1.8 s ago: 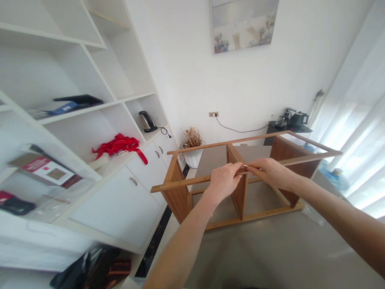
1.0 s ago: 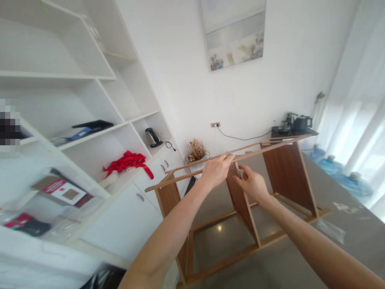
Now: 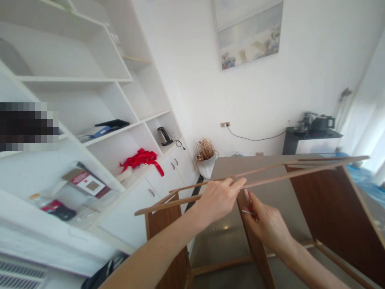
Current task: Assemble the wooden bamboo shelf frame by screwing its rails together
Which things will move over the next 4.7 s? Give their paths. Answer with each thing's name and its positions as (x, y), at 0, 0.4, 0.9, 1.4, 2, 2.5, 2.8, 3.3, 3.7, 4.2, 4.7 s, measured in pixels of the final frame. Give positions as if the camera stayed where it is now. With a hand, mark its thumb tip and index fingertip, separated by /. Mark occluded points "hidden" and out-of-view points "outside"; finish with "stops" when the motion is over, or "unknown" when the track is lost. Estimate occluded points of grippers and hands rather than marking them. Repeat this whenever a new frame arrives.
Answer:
small silver hex key: (247, 212) (246, 217) (249, 219) (251, 217) (251, 217) (244, 203) (246, 207) (282, 241) (262, 231) (250, 223) (243, 202)
left hand: (237, 192)/(245, 181) (237, 193)/(244, 182) (239, 196)/(247, 183) (239, 195)/(249, 184) (239, 194)/(250, 186) (235, 185)/(243, 177) (239, 200)/(247, 194) (247, 209)/(246, 199) (251, 225)/(255, 215) (239, 223)/(245, 228) (236, 205)/(242, 212)
right hand: (251, 212)/(246, 194) (250, 215)/(247, 194) (252, 217)/(254, 195) (255, 214)/(254, 192) (253, 215)/(252, 193) (248, 203)/(246, 185) (249, 215)/(246, 207) (284, 243)/(280, 242) (267, 236)/(265, 238) (261, 231)/(256, 226) (253, 202)/(248, 203)

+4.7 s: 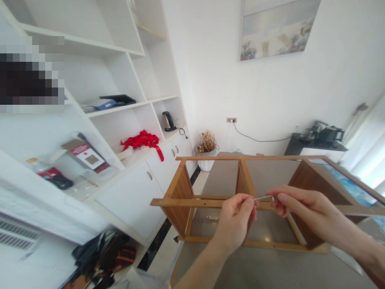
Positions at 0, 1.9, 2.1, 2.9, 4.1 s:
small silver hex key: (262, 198) (261, 214) (262, 218) (256, 204) (241, 198)
left hand: (255, 200)/(259, 208) (253, 213)/(246, 209) (251, 215)/(246, 204) (241, 211)/(235, 191) (235, 209)/(232, 186)
right hand: (277, 200)/(267, 200) (259, 204)/(262, 214) (264, 208)/(252, 208) (255, 193)/(264, 205) (250, 197)/(250, 202)

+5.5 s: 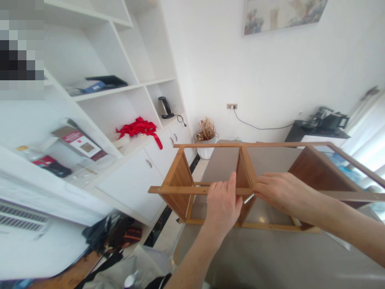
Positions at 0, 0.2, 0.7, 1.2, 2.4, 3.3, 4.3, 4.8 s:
small silver hex key: (249, 198) (244, 185) (252, 179) (255, 188) hidden (268, 205) (272, 204) (247, 189)
left hand: (236, 196)/(235, 174) (237, 196)/(233, 169) (237, 196)/(236, 174) (236, 197)/(237, 177) (250, 199)/(240, 192) (242, 199)/(239, 191) (243, 195)/(241, 187) (241, 196)/(239, 184)
right hand: (260, 193)/(262, 199) (253, 186)/(265, 194) (261, 189)/(261, 194) (257, 190)/(261, 192) (264, 193)/(265, 201) (266, 199)/(255, 196) (272, 200)/(261, 195) (256, 190)/(261, 194)

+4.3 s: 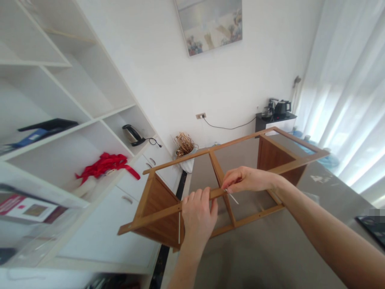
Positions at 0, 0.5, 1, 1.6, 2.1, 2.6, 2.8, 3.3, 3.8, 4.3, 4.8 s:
small silver hex key: (232, 197) (212, 192) (221, 183) (226, 189) (225, 190) (223, 191) (224, 189) (227, 176) (232, 180) (228, 196) (224, 189)
left hand: (212, 199)/(210, 191) (211, 199)/(208, 189) (219, 200)/(214, 190) (224, 191)/(225, 194) (223, 195)/(226, 197) (224, 196)/(223, 204) (221, 192)/(217, 202) (228, 188)/(226, 190) (229, 186)/(231, 185) (235, 198)/(230, 198) (223, 189)/(221, 192)
right hand: (229, 194)/(224, 193) (218, 190)/(225, 191) (224, 181)/(233, 190) (232, 188)/(236, 194) (229, 204)/(230, 207) (232, 186)/(230, 189) (232, 186)/(231, 189) (233, 186)/(235, 191) (242, 176)/(248, 186) stops

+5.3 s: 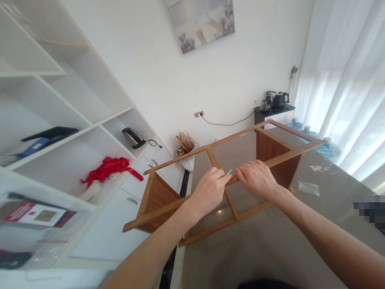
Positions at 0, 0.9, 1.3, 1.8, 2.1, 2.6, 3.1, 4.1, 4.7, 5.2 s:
small silver hex key: (229, 173) (229, 193) (221, 185) (220, 183) (220, 182) (228, 172) (234, 189) (220, 185) (226, 172) (234, 181)
left hand: (226, 181)/(233, 178) (232, 196)/(231, 191) (217, 188)/(224, 183) (219, 181)/(216, 186) (222, 183)/(221, 184) (224, 179)/(229, 173) (230, 188)/(230, 188) (220, 184)/(220, 188) (224, 180)/(229, 178) (227, 183)/(229, 185)
right hand: (238, 170)/(244, 180) (238, 171)/(244, 180) (237, 171)/(244, 180) (238, 171)/(244, 180) (237, 171)/(244, 179) (241, 170)/(235, 171) (242, 171)/(236, 174) (240, 171)/(238, 176) (239, 170)/(237, 174) (242, 168)/(235, 166)

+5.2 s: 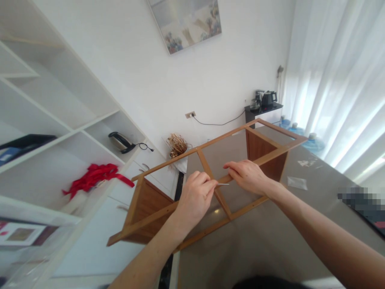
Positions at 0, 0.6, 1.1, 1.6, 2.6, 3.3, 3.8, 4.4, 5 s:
small silver hex key: (223, 184) (209, 187) (207, 180) (221, 180) (212, 186) (218, 177) (213, 188) (217, 174) (215, 187)
left hand: (216, 186)/(219, 188) (206, 188)/(211, 188) (206, 185)/(211, 179) (215, 181)/(214, 189) (210, 184)/(208, 194) (212, 184)/(219, 180) (209, 190)/(215, 187) (214, 185)/(222, 179) (216, 194)/(219, 189)
right hand: (231, 170)/(225, 168) (229, 172)/(225, 170) (228, 172)/(226, 174) (228, 172)/(226, 174) (228, 172)/(229, 177) (229, 171)/(227, 174) (229, 171)/(227, 174) (229, 171)/(230, 177) (229, 171)/(232, 179)

